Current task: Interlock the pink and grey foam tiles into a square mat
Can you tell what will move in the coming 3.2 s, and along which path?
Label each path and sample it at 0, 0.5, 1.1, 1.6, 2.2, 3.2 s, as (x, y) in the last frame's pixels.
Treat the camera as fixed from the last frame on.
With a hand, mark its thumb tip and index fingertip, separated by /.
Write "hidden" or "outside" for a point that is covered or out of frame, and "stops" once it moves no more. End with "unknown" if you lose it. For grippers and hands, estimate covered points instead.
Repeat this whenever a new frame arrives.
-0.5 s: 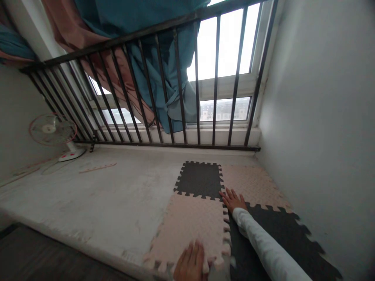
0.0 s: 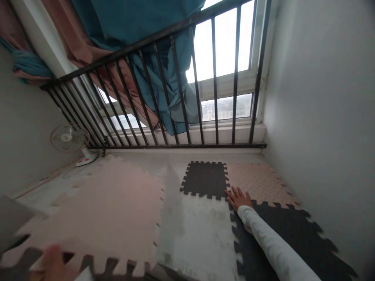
pink foam tile: hidden hidden (175, 166) (205, 178) (203, 178) (204, 174)
right hand: (228, 197)/(226, 190) (254, 207)/(255, 196) stops

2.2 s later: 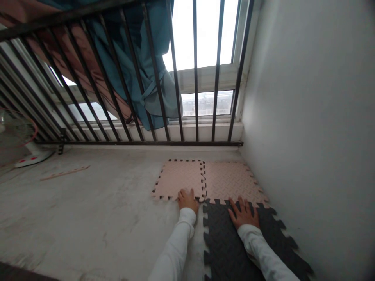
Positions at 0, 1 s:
grey foam tile: (203, 179) (178, 187)
left hand: (194, 201)/(192, 190) (194, 193)/(192, 184)

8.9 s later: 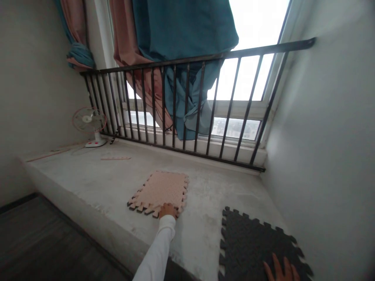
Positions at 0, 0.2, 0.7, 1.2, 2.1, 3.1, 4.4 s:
pink foam tile: (161, 191) (164, 193) (219, 244) (217, 239) (195, 228) (195, 226) (191, 230)
grey foam tile: (258, 248) (258, 248) (258, 248) (258, 248) (272, 268) (273, 269) (266, 257)
left hand: (171, 208)/(170, 207) (180, 214)/(178, 208) outside outside outside/(225, 267) outside/(223, 264) outside

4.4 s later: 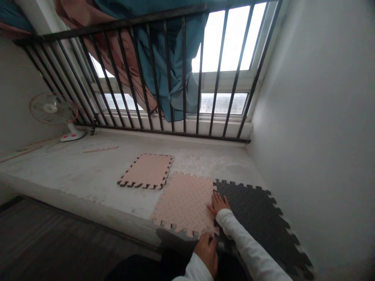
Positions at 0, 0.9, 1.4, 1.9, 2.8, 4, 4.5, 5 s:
pink foam tile: (147, 170) (147, 167) (154, 169) (254, 208) hidden (237, 170) stops
left hand: (212, 257)/(218, 245) (163, 189)/(162, 185) (173, 180)/(172, 180) (227, 223)/(221, 204) (184, 217)/(176, 203) stops
right hand: (208, 203)/(213, 194) (217, 199)/(216, 190) unknown

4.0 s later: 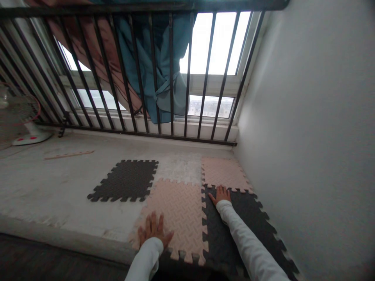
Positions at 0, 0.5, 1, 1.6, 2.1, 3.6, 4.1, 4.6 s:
grey foam tile: (125, 180) (125, 180) (125, 180) (125, 180) (125, 180) (132, 175) (133, 175) (135, 173)
left hand: (169, 231)/(160, 215) (169, 230)/(160, 215) (169, 230)/(160, 215) (171, 230)/(161, 215) (170, 233)/(161, 215) (146, 188)/(145, 184) (148, 192)/(144, 190) (151, 179)/(145, 174)
right hand: (209, 192)/(218, 186) (203, 192)/(207, 185) (222, 191)/(230, 187) (232, 194)/(239, 189) (235, 193)/(242, 190) (223, 190)/(227, 184) (223, 191)/(226, 184) unknown

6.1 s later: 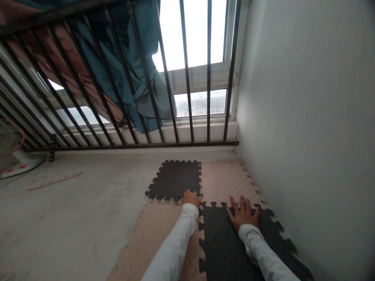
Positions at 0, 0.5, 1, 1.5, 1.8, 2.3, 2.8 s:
left hand: (197, 196)/(197, 195) (200, 199)/(200, 197) (200, 203)/(200, 196) (199, 207)/(193, 195) (183, 206)/(176, 197) (191, 187)/(186, 179) (205, 178)/(201, 172)

